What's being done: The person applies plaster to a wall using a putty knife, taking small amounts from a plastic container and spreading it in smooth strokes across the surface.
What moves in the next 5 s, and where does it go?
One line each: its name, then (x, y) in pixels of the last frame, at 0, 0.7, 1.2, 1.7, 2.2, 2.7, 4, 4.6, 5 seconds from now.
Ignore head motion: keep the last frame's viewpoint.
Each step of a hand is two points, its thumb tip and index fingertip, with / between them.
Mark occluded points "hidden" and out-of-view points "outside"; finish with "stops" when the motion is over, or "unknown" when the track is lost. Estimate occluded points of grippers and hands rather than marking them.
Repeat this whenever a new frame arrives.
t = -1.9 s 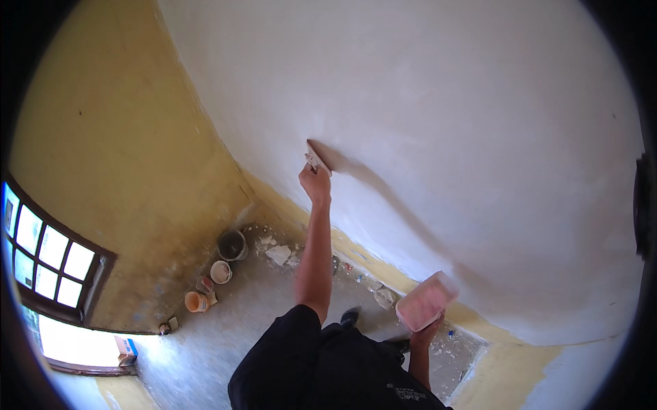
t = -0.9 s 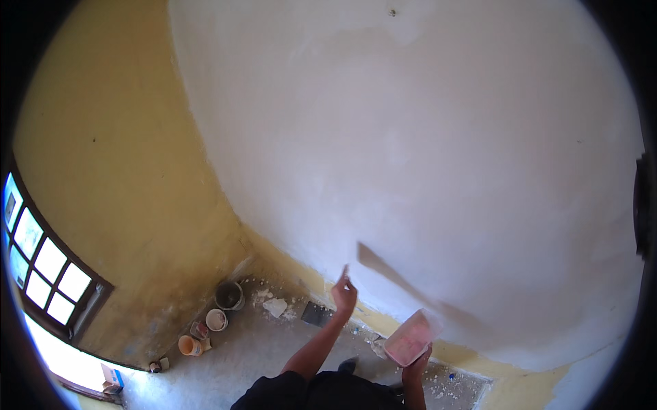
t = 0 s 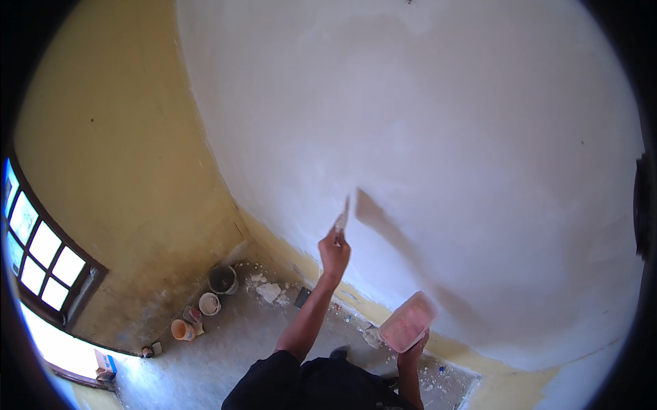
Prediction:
red putty knife: (343, 217) (300, 228) (330, 167) (296, 190) (295, 221) (316, 177) (376, 300) (389, 287) (394, 292)
pink rectangular plastic container: (408, 322) (408, 319) (400, 326) (400, 326) (396, 325) (399, 327) (385, 304) stops
left hand: (341, 231)/(340, 217) (305, 241)/(303, 230) (333, 188)/(332, 176) (307, 199)/(301, 185) (292, 231)/(292, 228) (314, 195)/(312, 185) (368, 305)/(369, 300) (385, 298)/(386, 290) (388, 301)/(391, 294)
right hand: (421, 332)/(423, 321) (424, 327)/(424, 316) (418, 334)/(415, 323) (416, 332)/(414, 321) (417, 331)/(410, 320) (414, 334)/(407, 324) (397, 313)/(396, 303) stops

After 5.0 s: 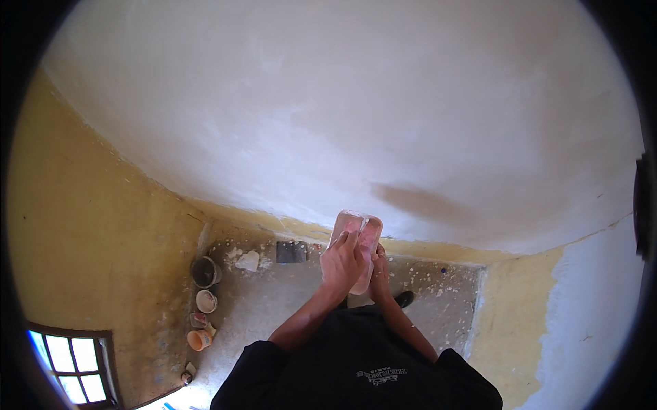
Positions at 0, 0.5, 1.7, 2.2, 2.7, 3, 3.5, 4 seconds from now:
red putty knife: (358, 233) (366, 239) (323, 195) (329, 172) (283, 137) (343, 140) (269, 159) (305, 204)
pink rectangular plastic container: (360, 246) (355, 233) (384, 246) (382, 247) (381, 250) (383, 248) (386, 251) (392, 248)
left hand: (356, 244)/(356, 235) (362, 246)/(361, 238) (322, 213)/(322, 204) (335, 197)/(328, 176) (303, 153)/(298, 141) (344, 169)/(341, 153) (276, 172)/(270, 161) (307, 210)/(303, 199)
right hand: (373, 253)/(369, 241) (373, 253)/(368, 242) (405, 251)/(398, 244) (404, 253)/(394, 245) (404, 255)/(393, 247) (404, 254)/(396, 246) (408, 258)/(400, 249) (410, 252)/(399, 244)

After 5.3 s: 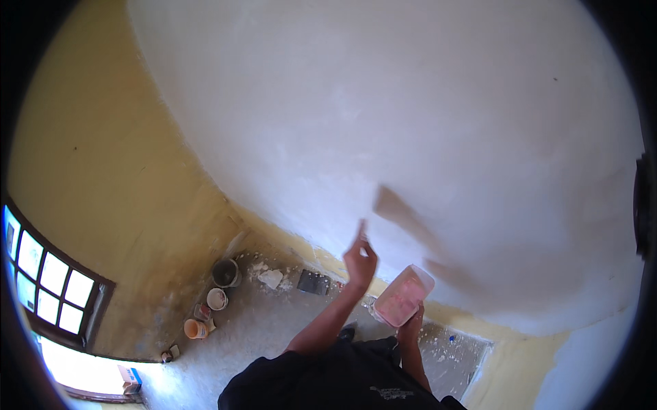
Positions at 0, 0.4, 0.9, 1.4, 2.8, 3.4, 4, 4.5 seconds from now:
red putty knife: (362, 232) (336, 157) (349, 198) (349, 218) (438, 290) (433, 286) (441, 296) (421, 299)
pink rectangular plastic container: (403, 296) (414, 300) (423, 297) (434, 300) (439, 296) (439, 294) (425, 295) (431, 297)
left hand: (363, 235)/(366, 226) (344, 173)/(344, 164) (360, 213)/(355, 202) (356, 232)/(353, 224) (431, 301)/(431, 291) (432, 301)/(432, 288) (434, 300)/(433, 289) (413, 304)/(415, 295)
right hand: (421, 303)/(414, 295) (435, 304)/(424, 296) (445, 297)/(433, 293) (454, 299)/(441, 295) (459, 297)/(450, 284) (455, 298)/(449, 285) (444, 300)/(437, 290) (447, 297)/(438, 287)

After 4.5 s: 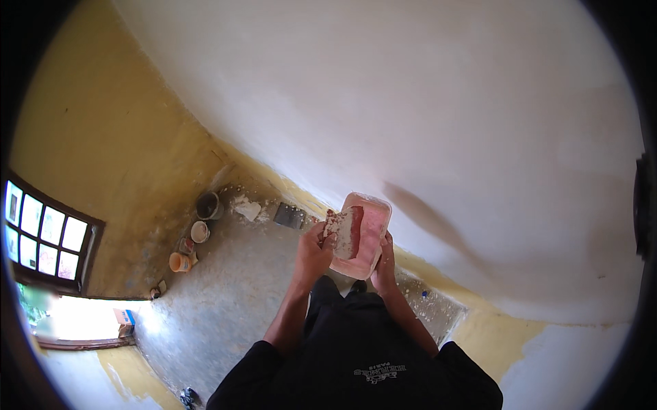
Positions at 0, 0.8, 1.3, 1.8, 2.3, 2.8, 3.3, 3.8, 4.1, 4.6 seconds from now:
red putty knife: (345, 232) (364, 240) (284, 161) (273, 101) (344, 122) (286, 65) (296, 127) (293, 115) (281, 152) (320, 110)
pink rectangular plastic container: (366, 235) (361, 226) (371, 239) (377, 244) (376, 246) (374, 248) (375, 249) (377, 250) (374, 249) (368, 250)
left hand: (334, 236)/(338, 226) (348, 242)/(347, 232) (277, 174)/(279, 167) (273, 119)/(270, 107) (346, 155)/(338, 128) (296, 77)/(300, 74) (287, 143)/(286, 128) (303, 138)/(288, 119) (285, 162)/(284, 157) (326, 140)/(317, 121)
right hand: (382, 238)/(378, 225) (381, 237)/(374, 225) (396, 240)/(383, 230) (400, 249)/(390, 239) (400, 249)/(387, 240) (397, 250)/(389, 245) (398, 251)/(385, 245) (402, 255)/(389, 247) (392, 258)/(388, 247) (393, 252)/(380, 246)

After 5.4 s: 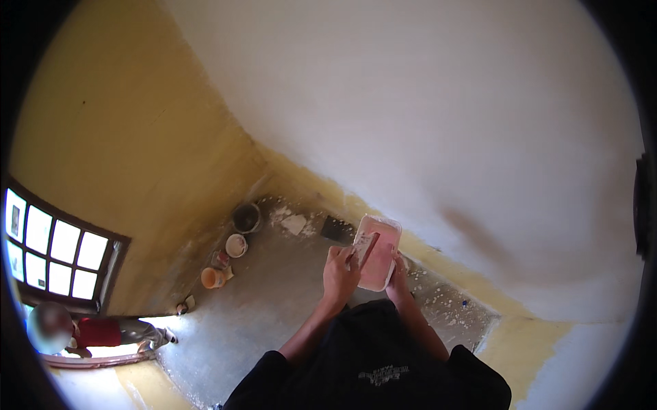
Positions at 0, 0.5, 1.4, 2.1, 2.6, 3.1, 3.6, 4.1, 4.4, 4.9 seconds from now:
red putty knife: (362, 249) (287, 247) (242, 215) (258, 250) (270, 236) (275, 229) stops
pink rectangular plastic container: (377, 253) (298, 240) (238, 203) (256, 238) (271, 232) (275, 227) stops
plastic bag of white plaster powder: (294, 223) (294, 223) (294, 223) (294, 223) (294, 223) (294, 223) (297, 221) (281, 236) (276, 233) (276, 238)
left hand: (353, 256)/(353, 249) (283, 252)/(280, 252) (238, 221)/(235, 225) (256, 253)/(253, 256) (267, 240)/(265, 242) (275, 238)/(272, 232) (292, 235)/(293, 233) (275, 241)/(275, 238) (269, 237)/(268, 235) (270, 238)/(268, 238)
right hand: (393, 253)/(386, 246) (324, 243)/(324, 240) (258, 220)/(266, 218) (266, 255)/(267, 253) (278, 243)/(283, 239) (291, 254)/(294, 251) (303, 252)/(307, 254) (299, 244)/(288, 244) (292, 245)/(285, 244) (286, 253)/(283, 250)

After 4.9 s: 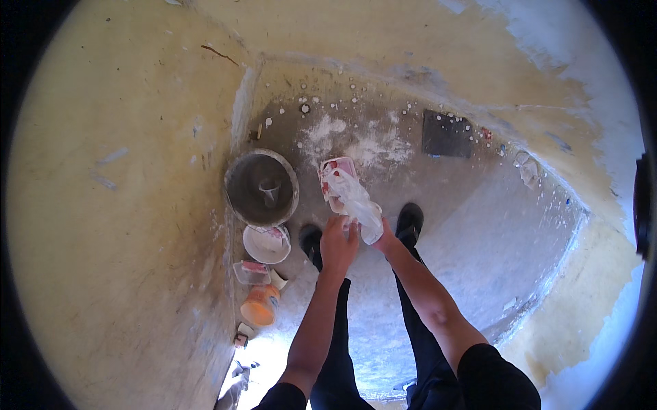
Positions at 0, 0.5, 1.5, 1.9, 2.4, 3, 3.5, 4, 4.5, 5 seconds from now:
plastic bag of white plaster powder: (356, 203) (352, 204) (351, 197) (353, 197) (349, 199) (352, 205) (355, 207) (354, 217) stops
left hand: (356, 222)/(348, 221) (351, 218)/(347, 214) (359, 211)/(350, 203) (355, 209)/(346, 200) (343, 207)/(336, 203) (358, 228)/(354, 223) (368, 232)/(364, 224) (356, 225)/(351, 220) (361, 225)/(355, 219) (358, 229)/(353, 224)
right hand: (372, 209)/(361, 204) (361, 208)/(351, 200) (367, 209)/(354, 200) (367, 205)/(353, 196) (364, 205)/(350, 197) (372, 210)/(357, 206) (367, 223)/(357, 218) stops

